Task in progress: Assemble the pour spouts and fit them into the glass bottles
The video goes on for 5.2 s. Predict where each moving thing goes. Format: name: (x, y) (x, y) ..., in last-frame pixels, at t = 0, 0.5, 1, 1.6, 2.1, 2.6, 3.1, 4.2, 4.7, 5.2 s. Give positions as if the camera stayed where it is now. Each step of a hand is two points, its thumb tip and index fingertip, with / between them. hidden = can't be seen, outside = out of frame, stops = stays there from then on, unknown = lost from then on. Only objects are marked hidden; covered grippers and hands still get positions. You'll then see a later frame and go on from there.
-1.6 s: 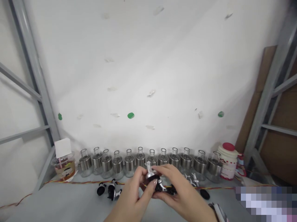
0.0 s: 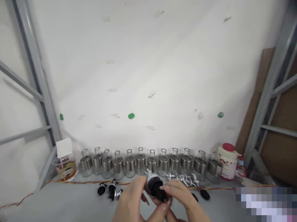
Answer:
silver pour spout with black stopper: (155, 184) (153, 196) (153, 197) (159, 204) (161, 202) (156, 195) (152, 179) (135, 163) stops

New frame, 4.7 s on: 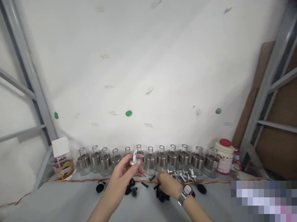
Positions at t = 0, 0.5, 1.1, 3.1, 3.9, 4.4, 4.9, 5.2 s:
silver pour spout with black stopper: (135, 162) (134, 162) (131, 161) (148, 188) (139, 180) (138, 181) (141, 187) (142, 186)
small black spout tip: hidden hidden hidden (158, 177) (146, 173) (143, 165) (144, 170) (149, 173)
thin black spout flap: hidden (149, 187) hidden hidden (150, 188) (154, 178) (157, 169) (159, 163)
left hand: (140, 161)/(143, 156) (139, 161)/(142, 156) (137, 160)/(140, 156) (163, 190)/(154, 191) (154, 176)/(153, 184) (138, 162)/(151, 171) (145, 175)/(149, 178) (160, 193)/(151, 178)
right hand: (164, 184)/(158, 185) (156, 181)/(153, 184) (144, 201)/(132, 198) (160, 175)/(163, 169) (150, 172)/(148, 172) unknown

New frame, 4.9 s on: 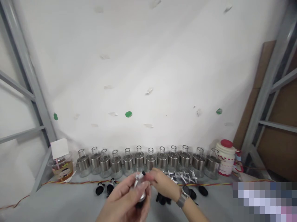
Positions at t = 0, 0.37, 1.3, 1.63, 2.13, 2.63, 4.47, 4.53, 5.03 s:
silver pour spout with black stopper: (140, 191) (142, 190) (151, 186) (151, 187) (154, 189) (152, 210) (90, 189) stops
small black spout tip: (143, 173) (149, 176) hidden hidden hidden hidden hidden hidden hidden
thin black spout flap: (157, 171) (159, 165) (153, 189) (153, 191) (154, 195) (159, 189) hidden hidden hidden
left hand: (145, 178)/(149, 181) (160, 197)/(151, 181) (151, 187)/(155, 189) (150, 189)/(154, 185) (159, 193)/(160, 195) (156, 187)/(158, 206) (137, 216)/(143, 189) outside/(149, 192) (145, 208)/(147, 197)
right hand: (152, 175)/(149, 177) (161, 163)/(159, 168) (160, 181)/(161, 177) (159, 180)/(163, 195) (160, 182)/(161, 193) (160, 185)/(166, 206) unknown

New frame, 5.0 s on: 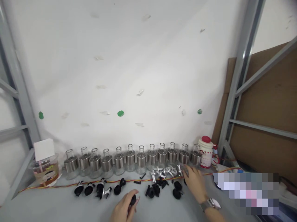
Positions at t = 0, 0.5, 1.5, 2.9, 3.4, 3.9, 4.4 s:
black rubber stopper: (133, 200) (122, 193) (142, 214) (138, 221) (142, 212) (138, 213) (145, 211)
silver pour spout top: hidden (178, 170) (152, 203) (142, 221) (147, 213) (142, 214) (149, 217)
left hand: (135, 202)/(137, 192) (127, 191)/(126, 185) (147, 221)/(144, 206) (137, 217)/(139, 205) (140, 212)/(139, 220) (138, 206)/(142, 211) (143, 208)/(142, 218)
right hand: (184, 170)/(183, 165) (179, 172)/(179, 170) (154, 195)/(154, 199) (144, 220)/outside (148, 209)/(151, 218) (148, 217)/(144, 221) (148, 214)/outside

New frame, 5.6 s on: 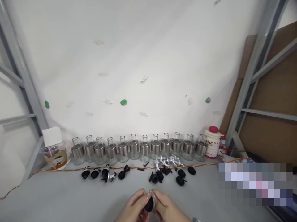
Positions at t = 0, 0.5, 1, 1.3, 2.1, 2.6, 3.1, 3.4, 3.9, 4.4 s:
black rubber stopper: (149, 204) (144, 193) (150, 204) (149, 204) (145, 208) (141, 205) (140, 200) (141, 202) (143, 203) (143, 203)
silver pour spout top: (153, 199) (144, 187) (150, 193) (149, 192) (148, 199) (145, 197) (143, 192) (145, 194) (146, 195) (148, 195)
small black spout tip: hidden hidden hidden hidden (153, 190) (150, 189) (148, 185) (150, 188) (150, 187) (153, 193)
thin black spout flap: hidden hidden hidden hidden hidden hidden hidden hidden (166, 164) (163, 170)
left hand: (150, 192)/(148, 203) (149, 193)/(145, 184) (152, 193)/(155, 196) (151, 192)/(154, 196) (145, 188)/(154, 204) (142, 187)/(149, 205) (140, 179)/(148, 199) (141, 181)/(149, 200) (147, 185)/(150, 201) (149, 186)/(149, 197)
right hand: (148, 194)/(152, 208) (176, 165)/(174, 166) (175, 166)/(177, 168) (179, 168)/(177, 168) (152, 186)/(156, 191) (154, 197)/(146, 186) (172, 172)/(165, 168) (169, 174)/(165, 174) (167, 163)/(165, 165) (166, 168)/(163, 167)

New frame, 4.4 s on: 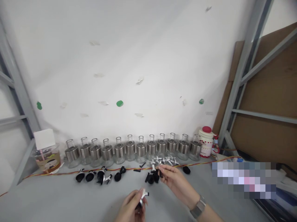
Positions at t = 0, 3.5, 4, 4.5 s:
thin black spout flap: (158, 170) (148, 200) (148, 202) hidden
right hand: (161, 168)/(158, 168) (151, 199)/(152, 200) (150, 200)/(151, 201) (149, 201)/(144, 198)

